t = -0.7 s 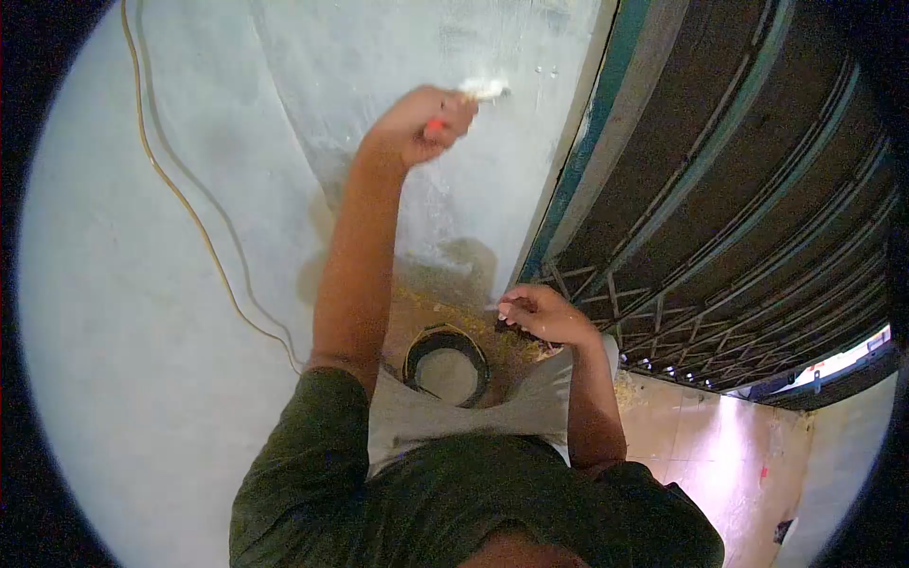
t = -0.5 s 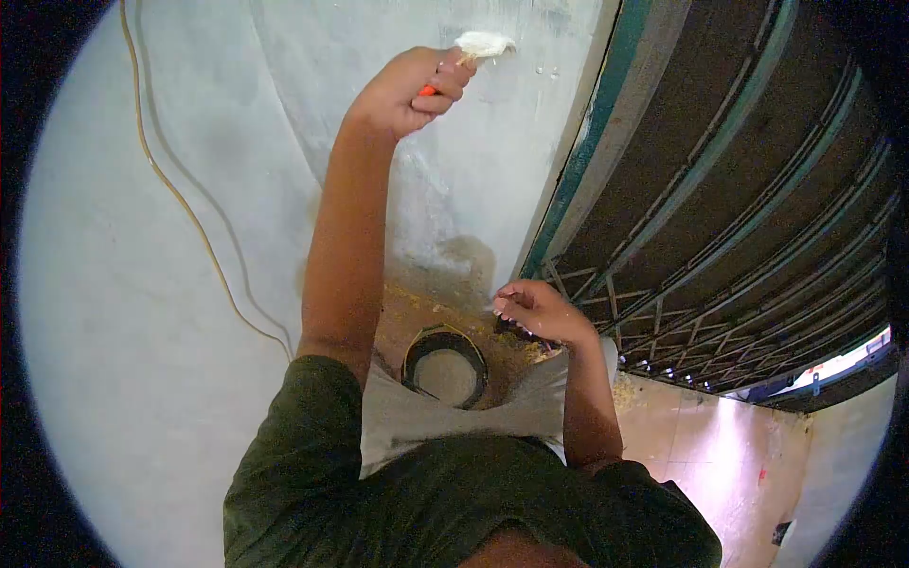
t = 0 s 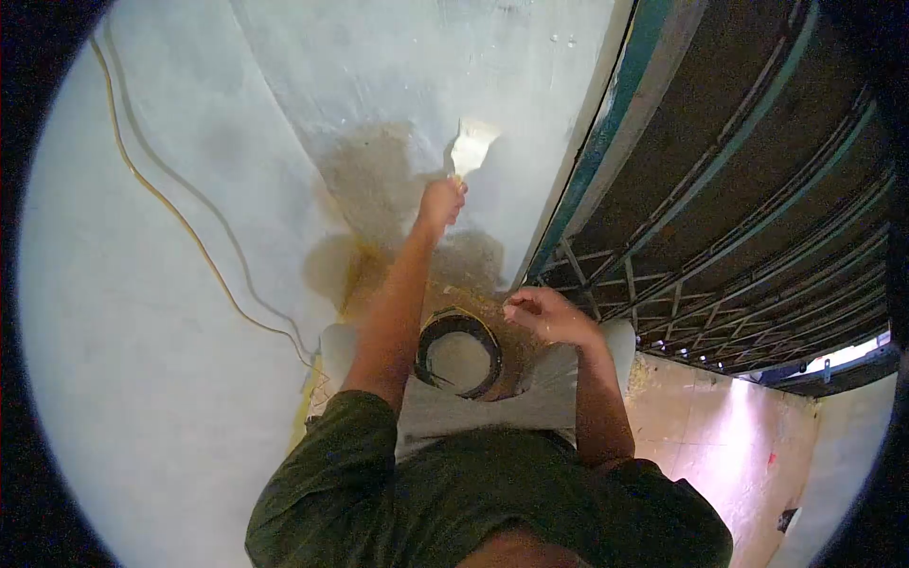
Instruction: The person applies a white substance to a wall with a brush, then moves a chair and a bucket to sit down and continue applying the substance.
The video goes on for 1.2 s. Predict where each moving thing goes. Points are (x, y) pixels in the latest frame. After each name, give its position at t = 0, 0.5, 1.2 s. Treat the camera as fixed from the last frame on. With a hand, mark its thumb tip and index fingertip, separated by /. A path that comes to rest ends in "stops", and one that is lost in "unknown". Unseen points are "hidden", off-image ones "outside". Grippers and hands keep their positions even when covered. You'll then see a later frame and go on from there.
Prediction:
paintbrush with orange handle: (464, 160) (461, 257) (467, 217)
left hand: (460, 180)/(465, 193) (455, 261)/(457, 275) (464, 233)/(469, 247)
right hand: (508, 312)/(510, 313) (498, 290)/(503, 289) (507, 307)/(517, 307)

